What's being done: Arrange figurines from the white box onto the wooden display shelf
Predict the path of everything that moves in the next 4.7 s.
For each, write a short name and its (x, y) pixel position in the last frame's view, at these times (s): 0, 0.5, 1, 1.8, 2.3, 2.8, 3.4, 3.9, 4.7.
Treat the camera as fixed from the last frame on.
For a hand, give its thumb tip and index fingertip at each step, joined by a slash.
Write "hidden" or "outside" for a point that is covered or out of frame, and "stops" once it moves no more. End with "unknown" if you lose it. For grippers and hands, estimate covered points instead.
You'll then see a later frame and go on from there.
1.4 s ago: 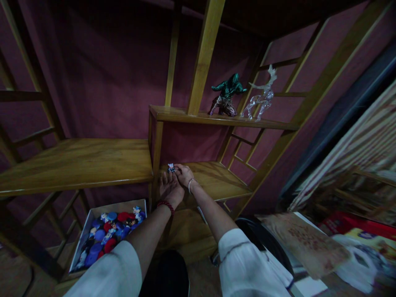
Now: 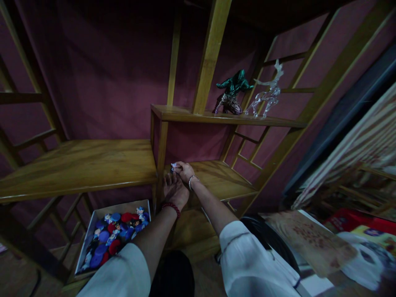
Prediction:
left hand: (181, 186)/(178, 176) (181, 186)/(178, 175) (181, 186)/(179, 176) (181, 187)/(178, 176) (181, 186)/(177, 176) (181, 185)/(177, 176) (181, 186)/(179, 176) (187, 190)/(190, 178) (179, 234)/(188, 209)
right hand: (175, 169)/(173, 166) (175, 170)/(173, 166) (175, 170)/(173, 166) (174, 171)/(175, 167) (182, 173)/(181, 168) (183, 175)/(178, 170) (184, 174)/(178, 172) (186, 178)/(181, 176) (187, 207)/(177, 200)

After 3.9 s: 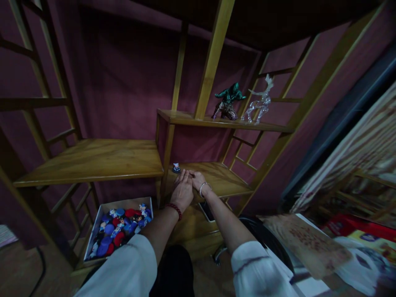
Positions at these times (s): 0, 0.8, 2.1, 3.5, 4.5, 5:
left hand: (188, 186)/(191, 176) (180, 223)/(189, 202) (113, 254)/(122, 239) (116, 249)/(119, 237) stops
right hand: (187, 177)/(182, 175) (188, 201)/(179, 195) (126, 241)/(118, 234) (131, 226)/(127, 224) (130, 230)/(129, 222) (126, 232)/(125, 226)

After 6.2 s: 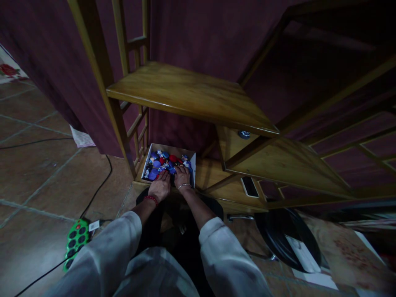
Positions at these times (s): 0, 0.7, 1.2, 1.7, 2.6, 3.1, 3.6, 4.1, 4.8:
left hand: (169, 182)/(170, 175) (165, 185)/(171, 177) (163, 172)/(164, 164) (165, 163)/(165, 161) (165, 159)/(164, 151) (159, 156)/(159, 152) unknown
right hand: (177, 175)/(174, 168) (180, 179)/(176, 174) (180, 180)/(176, 174) (180, 180)/(176, 176) (180, 179)/(176, 175) (180, 179)/(176, 175) (180, 179)/(177, 176) (179, 180)/(176, 176) (180, 181)/(175, 179)

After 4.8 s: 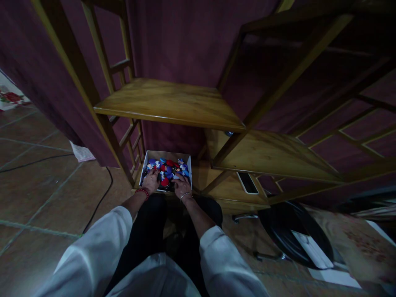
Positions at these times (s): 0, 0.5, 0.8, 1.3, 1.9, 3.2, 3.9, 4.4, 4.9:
left hand: (159, 181)/(160, 172) (158, 183)/(161, 176) (157, 183)/(159, 175) (159, 184)/(162, 177) (160, 184)/(163, 181) (162, 184)/(162, 180) (165, 187)/(163, 178) (159, 183)/(160, 174) (158, 181)/(159, 173)
right hand: (177, 185)/(171, 183) (176, 185)/(171, 183) (179, 184)/(175, 180) (177, 181)/(175, 174) (168, 183)/(165, 175) (169, 185)/(169, 181) stops

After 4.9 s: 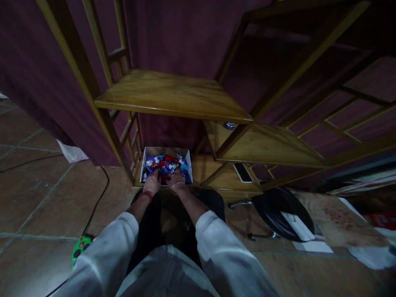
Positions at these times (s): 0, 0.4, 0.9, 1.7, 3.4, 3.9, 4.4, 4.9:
small figurine on a black base: (159, 175) (159, 175) (161, 176) (166, 180) stops
left hand: (160, 178)/(159, 169) (161, 178)/(160, 169) (161, 180)/(161, 172) (161, 181)/(162, 175) (161, 181)/(164, 173) stops

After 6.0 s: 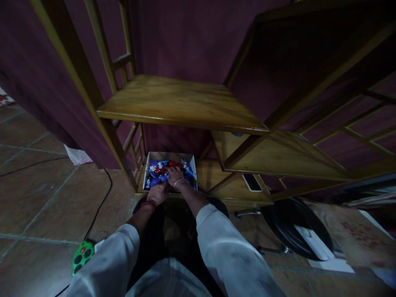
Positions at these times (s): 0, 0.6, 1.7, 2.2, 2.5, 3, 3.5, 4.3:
right hand: (169, 176)/(165, 168) (171, 188)/(163, 178) (174, 191)/(171, 179) (174, 192)/(171, 189) (176, 189)/(172, 188) (180, 188)/(175, 184) (175, 187)/(172, 184) (182, 187)/(177, 183)

